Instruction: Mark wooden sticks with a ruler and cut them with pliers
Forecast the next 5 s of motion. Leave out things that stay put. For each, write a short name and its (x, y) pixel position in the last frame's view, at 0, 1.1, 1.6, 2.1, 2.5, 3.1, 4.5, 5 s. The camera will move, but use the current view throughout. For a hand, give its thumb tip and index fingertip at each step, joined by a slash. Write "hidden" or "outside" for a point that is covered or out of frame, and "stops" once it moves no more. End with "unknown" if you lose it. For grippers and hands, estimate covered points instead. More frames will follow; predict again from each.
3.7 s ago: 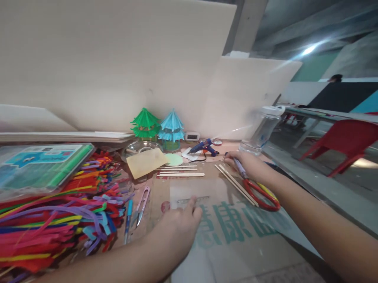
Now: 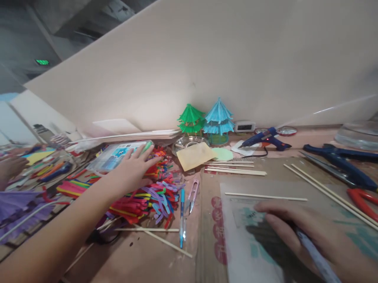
purple pen: (315, 255) (299, 249) (300, 253) (298, 252) (297, 251) (294, 253) (337, 205) (302, 207)
bundle of pink, purple and multicolored pipe cleaners: (124, 203) (124, 203) (123, 200) (125, 193) (127, 186) (150, 202) stops
bundle of mostly orange and red pipe cleaners: (151, 175) (131, 162) (133, 176) stops
clear plastic case with blue-green label: (118, 157) (96, 163) (94, 169) stops
left hand: (149, 175)/(161, 158) (135, 153)/(136, 149) (161, 200)/(168, 181) unknown
right hand: (271, 216)/(258, 212) (260, 215)/(250, 216) (258, 216)/(247, 218) (256, 216)/(246, 218) (256, 216)/(246, 219) (255, 220)/(245, 222) (273, 173)/(272, 183) unknown

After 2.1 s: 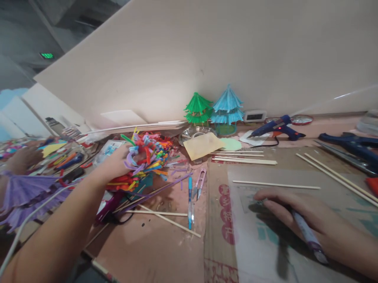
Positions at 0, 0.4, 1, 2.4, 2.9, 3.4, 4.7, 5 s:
purple pen: (307, 232) (305, 231) (303, 232) (353, 188) (313, 191) (286, 193) (299, 193) (298, 196)
thin wooden stick: (276, 185) (276, 185) (276, 185) (276, 185) (276, 185) (263, 183) (265, 180) (266, 181)
bundle of pink, purple and multicolored pipe cleaners: (135, 177) (137, 171) (160, 186) stops
right hand: (265, 199)/(254, 202) (264, 200)/(253, 203) (264, 203)/(253, 205) (285, 158)/(282, 169) unknown

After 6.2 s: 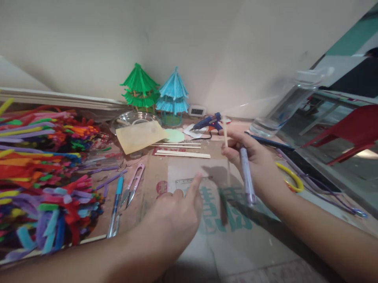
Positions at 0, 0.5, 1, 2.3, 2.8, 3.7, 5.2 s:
purple pen: (247, 176) (273, 160) (270, 144) (222, 189) stops
thin wooden stick: (226, 145) (222, 155) (218, 152) (197, 176) stops
left hand: (186, 206)/(197, 195) (203, 183)/(197, 197) (192, 169)/(189, 191) (183, 206)/(194, 194) (185, 207)/(194, 195) (187, 205)/(195, 196) (185, 201)/(191, 197)
right hand: (220, 150)/(217, 142) (234, 141)/(232, 144) (247, 128)/(245, 136) (204, 174)/(198, 178) (203, 176)/(196, 179) (202, 177)/(196, 181) (203, 177)/(198, 181)

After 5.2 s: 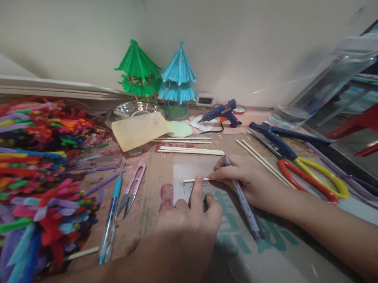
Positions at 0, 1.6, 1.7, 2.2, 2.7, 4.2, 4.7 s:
purple pen: (243, 198) (272, 161) stops
right hand: (216, 179)/(210, 184) (228, 163)/(242, 171) stops

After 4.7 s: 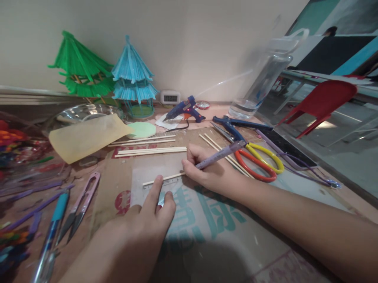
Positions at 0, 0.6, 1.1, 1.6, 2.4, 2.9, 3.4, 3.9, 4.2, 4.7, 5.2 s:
purple pen: (220, 156) (219, 172) (239, 124) (219, 151) (284, 192) (243, 195) (201, 190) (196, 194) (194, 196) (195, 196) (197, 193)
thin wooden stick: (172, 177) (172, 176) (157, 160) stops
thin wooden stick: (223, 155) (223, 155) (223, 155) (221, 160) hidden (171, 213) (164, 177) (162, 183) (159, 184) (162, 184) (163, 184)
left hand: (151, 215)/(167, 196) (135, 226)/(166, 202) (121, 228)/(165, 200) (124, 225)/(165, 199) unknown
right hand: (183, 163)/(195, 168) (190, 170)/(193, 172) (208, 113)/(203, 123) (212, 152)/(213, 156) (173, 154)/(186, 167) (187, 176)/(174, 175) (176, 170)/(169, 171) (175, 177)/(170, 184) (172, 180)/(167, 185) (173, 178)/(171, 187) (174, 179)/(171, 184)

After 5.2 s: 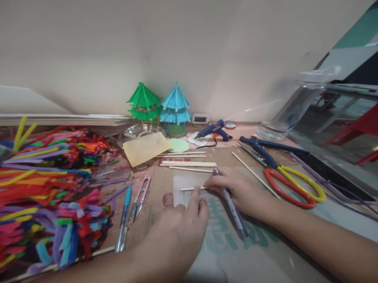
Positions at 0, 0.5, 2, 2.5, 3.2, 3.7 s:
left hand: (185, 219)/(202, 200) (191, 218)/(204, 203) (193, 215)/(200, 203) stops

